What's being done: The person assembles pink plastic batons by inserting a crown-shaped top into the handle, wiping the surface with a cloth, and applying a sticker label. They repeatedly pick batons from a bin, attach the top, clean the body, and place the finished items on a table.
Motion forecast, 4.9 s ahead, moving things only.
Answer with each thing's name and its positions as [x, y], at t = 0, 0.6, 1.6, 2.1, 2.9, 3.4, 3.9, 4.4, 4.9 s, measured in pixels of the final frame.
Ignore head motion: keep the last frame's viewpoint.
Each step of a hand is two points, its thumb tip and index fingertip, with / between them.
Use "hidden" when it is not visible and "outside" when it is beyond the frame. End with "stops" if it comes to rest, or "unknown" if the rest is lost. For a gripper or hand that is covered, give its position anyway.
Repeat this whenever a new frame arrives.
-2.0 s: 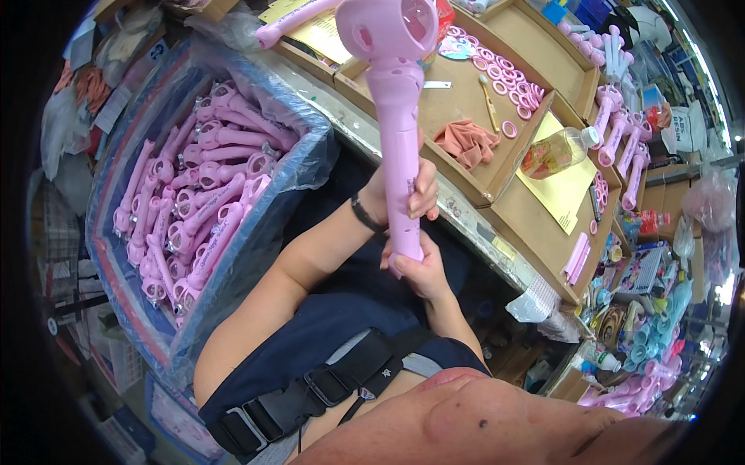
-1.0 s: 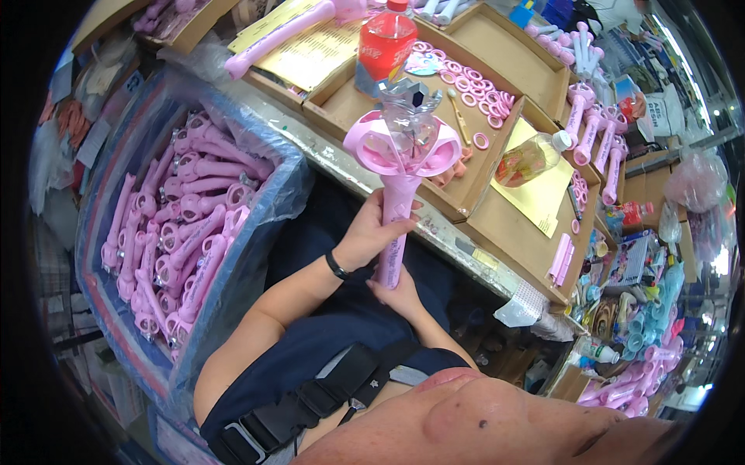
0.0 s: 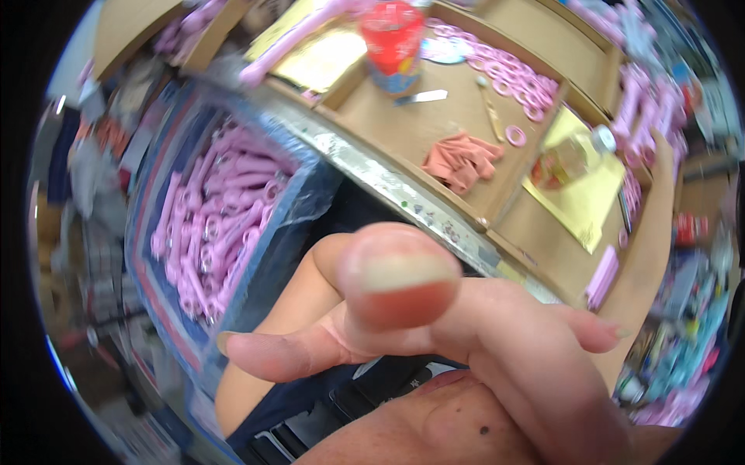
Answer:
pink baton with silver crown: hidden hidden [262, 141] [237, 169] [446, 181] [476, 193] [463, 197] [473, 149] [322, 184]
salmon-colored cloth: [462, 160] [462, 160] [447, 158] [485, 141] [480, 156] [423, 233] [385, 241] [438, 252] [469, 279]
left hand: [303, 352]/[434, 219] [187, 385]/[116, 308] [272, 134]/[274, 139] [266, 270]/[262, 235] [403, 283]/[406, 234] [406, 280]/[417, 243] [393, 294]/[420, 253] [356, 222]/[377, 209] [251, 196]/[296, 149]
right hand: [652, 126]/[650, 131] [654, 123]/[662, 128] [452, 173]/[453, 163] [525, 140]/[519, 131] [433, 166]/[456, 145] [472, 176]/[462, 165] [425, 230]/[416, 198] [374, 233]/[395, 204] [418, 272]/[422, 257]

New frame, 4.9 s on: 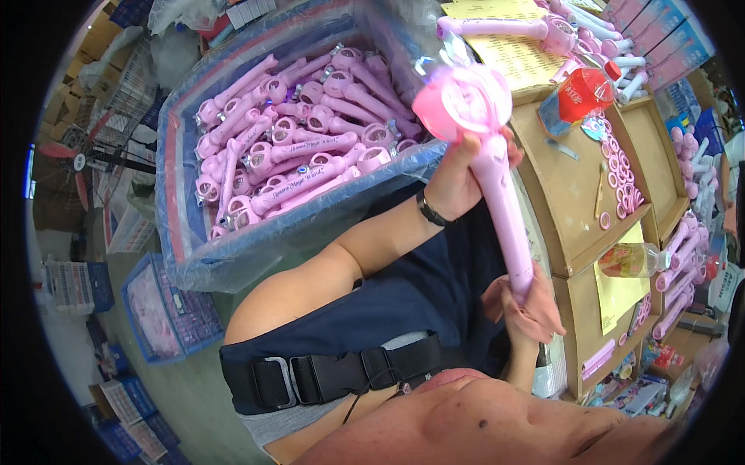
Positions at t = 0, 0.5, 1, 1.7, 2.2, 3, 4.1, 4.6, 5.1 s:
pink baton with silver crown: [490, 169] [489, 181] [493, 242] [498, 254] [496, 257] [488, 253] [493, 263] [498, 252] [490, 227]
salmon-colored cloth: [531, 309] [451, 299] [566, 248] [579, 266] [581, 279] [587, 258] [554, 209] [537, 280] [595, 207]
left hand: [466, 139]/[505, 129] [479, 143]/[528, 134] [518, 249]/[534, 180] [509, 265]/[538, 197] [500, 271]/[528, 204] [499, 264]/[513, 221] [490, 272]/[517, 272] [508, 226]/[515, 256] [510, 183]/[525, 217]
right hand: [499, 284]/[506, 273] [502, 261]/[475, 267] [548, 216]/[578, 205] [589, 238]/[563, 203] [572, 241]/[583, 229] [570, 266]/[572, 238] [605, 255]/[562, 208] [598, 242]/[574, 234] [562, 225]/[589, 213]

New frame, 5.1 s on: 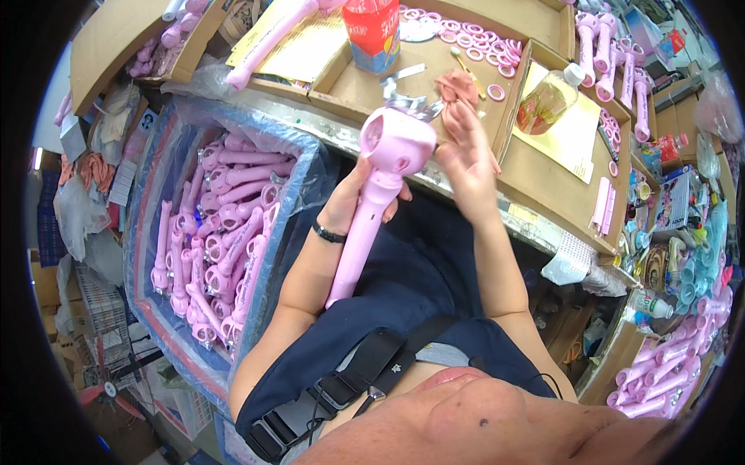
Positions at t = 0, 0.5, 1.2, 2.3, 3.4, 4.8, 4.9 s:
pink baton with silver crown: [376, 200] [379, 209] [393, 206] [371, 168] stops
left hand: [356, 154]/[403, 163] [362, 158]/[414, 176] [414, 199]/[380, 137] [284, 192]/[310, 137] [297, 178]/[320, 136] [301, 185]/[322, 138] unknown
right hand: [431, 143]/[459, 105] [425, 171]/[447, 110] [419, 170]/[455, 120] [575, 174]/[580, 155] stops

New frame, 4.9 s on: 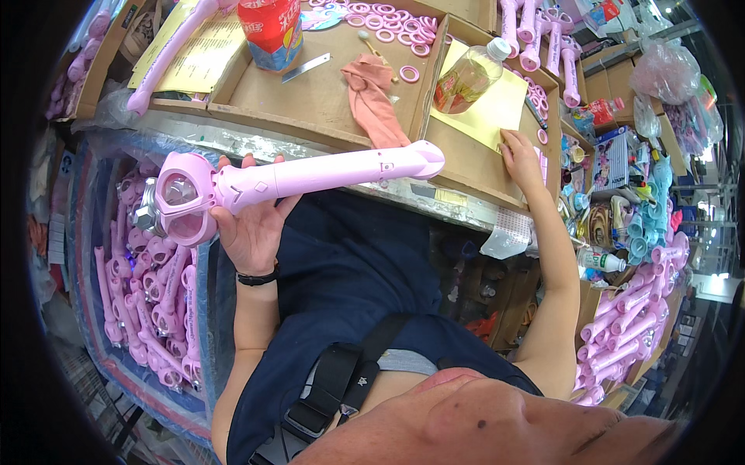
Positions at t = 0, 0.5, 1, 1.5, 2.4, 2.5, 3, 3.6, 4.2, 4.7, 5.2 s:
pink baton with silver crown: [283, 179] [281, 179] [282, 179] [283, 179] [274, 177] [272, 176] [278, 196] [277, 204] stops
clear sticker label with black text: hidden hidden hidden hidden [542, 130] [528, 132] [367, 167] [383, 158] [356, 167] stops
right hand: [502, 146]/[504, 132] [501, 147]/[512, 138] [500, 148]/[515, 138] [502, 142]/[514, 132] [576, 146]/[549, 143] [584, 149]/[569, 139] [395, 170]/[394, 166] [406, 159]/[406, 156] [383, 171]/[384, 168] stops

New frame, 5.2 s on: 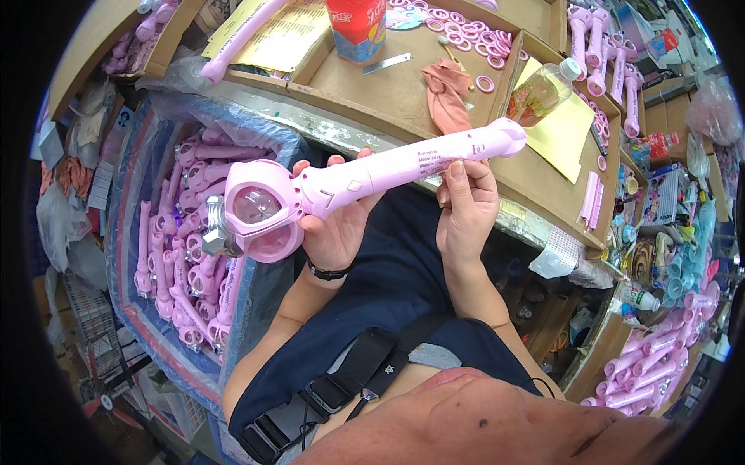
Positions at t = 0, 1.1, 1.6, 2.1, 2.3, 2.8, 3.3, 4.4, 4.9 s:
pink baton with silver crown: [354, 184] [313, 167] [361, 92] [386, 102] [373, 136] [355, 125] [350, 119] [630, 49] [618, 55]
clear sticker label with black text: [433, 163] [404, 184] [390, 163] [407, 178] hidden hidden hidden hidden hidden
left hand: [302, 235]/[303, 160] [258, 208]/[286, 113] [348, 131]/[341, 95] [366, 142]/[413, 150] [357, 145]/[404, 125] [367, 122]/[363, 108] [370, 143]/[369, 125] [423, 160]/[421, 128] [406, 162]/[408, 136]
right hand: [457, 168]/[458, 165] [448, 203]/[470, 160] [378, 228]/[386, 198] [393, 236]/[394, 212] [421, 226]/[379, 247] [402, 238]/[379, 210] [382, 243]/[390, 209] [612, 87]/[608, 87] [607, 76]/[614, 86]

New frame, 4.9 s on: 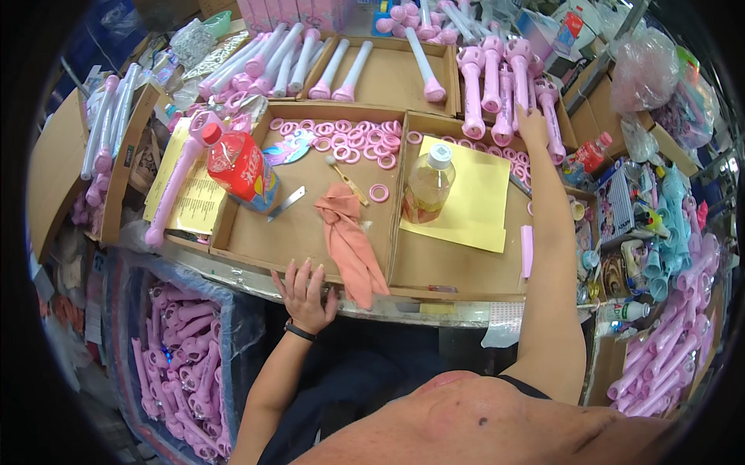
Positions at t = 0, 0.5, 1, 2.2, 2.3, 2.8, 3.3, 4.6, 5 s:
pink baton with silver crown: [520, 79] [522, 96] [522, 96] hidden hidden hidden hidden hidden hidden
yellow sticker backing sheet: [462, 198] [465, 195] [586, 257] [562, 392] [562, 392] hidden hidden hidden hidden
left hand: [330, 289]/[321, 269] [368, 230]/[340, 184] [431, 167]/[408, 126] [255, 281]/[237, 256] [256, 293]/[238, 267] [207, 366]/[205, 357] [198, 367]/[196, 367] [166, 178]/[165, 180] [178, 163]/[176, 156]
right hand: [516, 108]/[528, 114] [486, 201]/[480, 201] [551, 308]/[556, 295] [542, 408]/[535, 396] [521, 400]/[513, 395] [427, 322]/[437, 313] [443, 316]/[446, 313] [409, 341]/[421, 326] [413, 335]/[424, 321]

